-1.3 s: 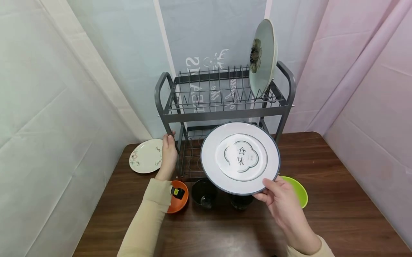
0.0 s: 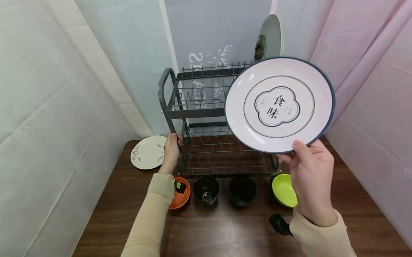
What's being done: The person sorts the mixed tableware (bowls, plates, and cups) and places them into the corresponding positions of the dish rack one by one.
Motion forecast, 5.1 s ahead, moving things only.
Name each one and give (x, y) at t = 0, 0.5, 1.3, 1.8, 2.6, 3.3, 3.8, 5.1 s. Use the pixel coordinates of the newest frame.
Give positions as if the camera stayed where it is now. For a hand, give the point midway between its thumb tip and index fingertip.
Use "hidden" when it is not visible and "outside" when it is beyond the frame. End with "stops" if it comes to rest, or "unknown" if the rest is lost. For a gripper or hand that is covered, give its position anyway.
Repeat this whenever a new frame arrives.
white plate with blue rim and Chinese characters: (279, 106) (289, 79) (301, 55) (290, 54) (274, 50) (259, 50) (252, 53) (249, 52)
right hand: (299, 131) (299, 114) (296, 95) (286, 92) (280, 75) (273, 69) (273, 71) (265, 69)

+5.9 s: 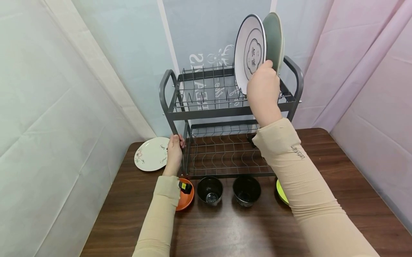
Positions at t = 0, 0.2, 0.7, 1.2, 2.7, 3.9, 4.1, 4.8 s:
left hand: (181, 137) (180, 137) (180, 137) (180, 138) (166, 157) (150, 173) (150, 171) (152, 170)
right hand: (267, 66) (268, 64) (271, 73) (306, 105) (288, 124) stops

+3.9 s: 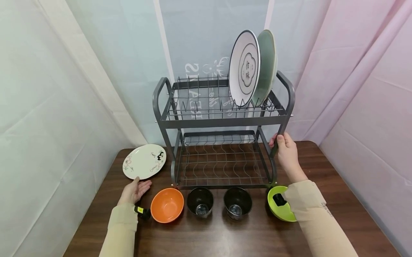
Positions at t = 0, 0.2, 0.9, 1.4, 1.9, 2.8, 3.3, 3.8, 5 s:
cream plate with pink and navy flowers: (144, 161) (144, 161) (145, 162) (145, 162) (145, 164) (138, 169) (135, 176) (143, 180) (189, 177)
left hand: (140, 181) (139, 179) (142, 177) (141, 180) (140, 180) (127, 187) (121, 198) (124, 205) (166, 200)
right hand: (281, 136) (281, 136) (281, 136) (281, 136) (281, 136) (281, 136) (287, 141) (257, 171) (205, 198)

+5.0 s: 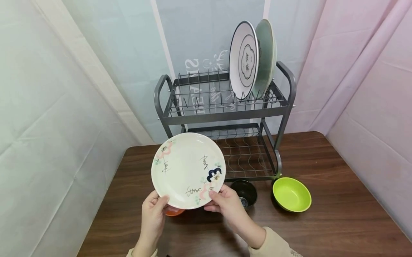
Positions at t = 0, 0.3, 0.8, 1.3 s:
cream plate with pink and navy flowers: (189, 171) (195, 166) (210, 160) (220, 159)
left hand: (171, 195) (179, 191) (185, 181) (169, 156)
right hand: (209, 192) (217, 187) (231, 181) (242, 180)

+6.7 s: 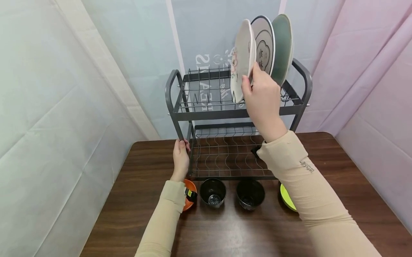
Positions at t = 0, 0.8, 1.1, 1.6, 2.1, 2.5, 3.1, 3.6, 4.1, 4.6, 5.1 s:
right hand: (252, 68) (253, 62) (255, 63) (255, 68) (255, 70) (258, 84) (284, 106) (311, 126) (320, 147) (302, 166) (272, 197)

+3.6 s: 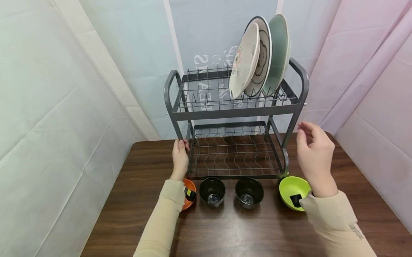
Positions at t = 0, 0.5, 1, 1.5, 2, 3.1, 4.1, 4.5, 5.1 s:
dark translucent cup: (249, 193) (249, 193) (249, 193) (249, 193) (249, 193) (255, 189) (238, 191) (236, 193) (224, 182)
left hand: (186, 141) (186, 141) (182, 147) (183, 148) (186, 151) (185, 151) (240, 186) (239, 189) (209, 181)
right hand: (308, 125) (318, 146) (300, 165) (271, 195) (257, 200) (258, 194) (243, 199) (240, 200) (242, 191)

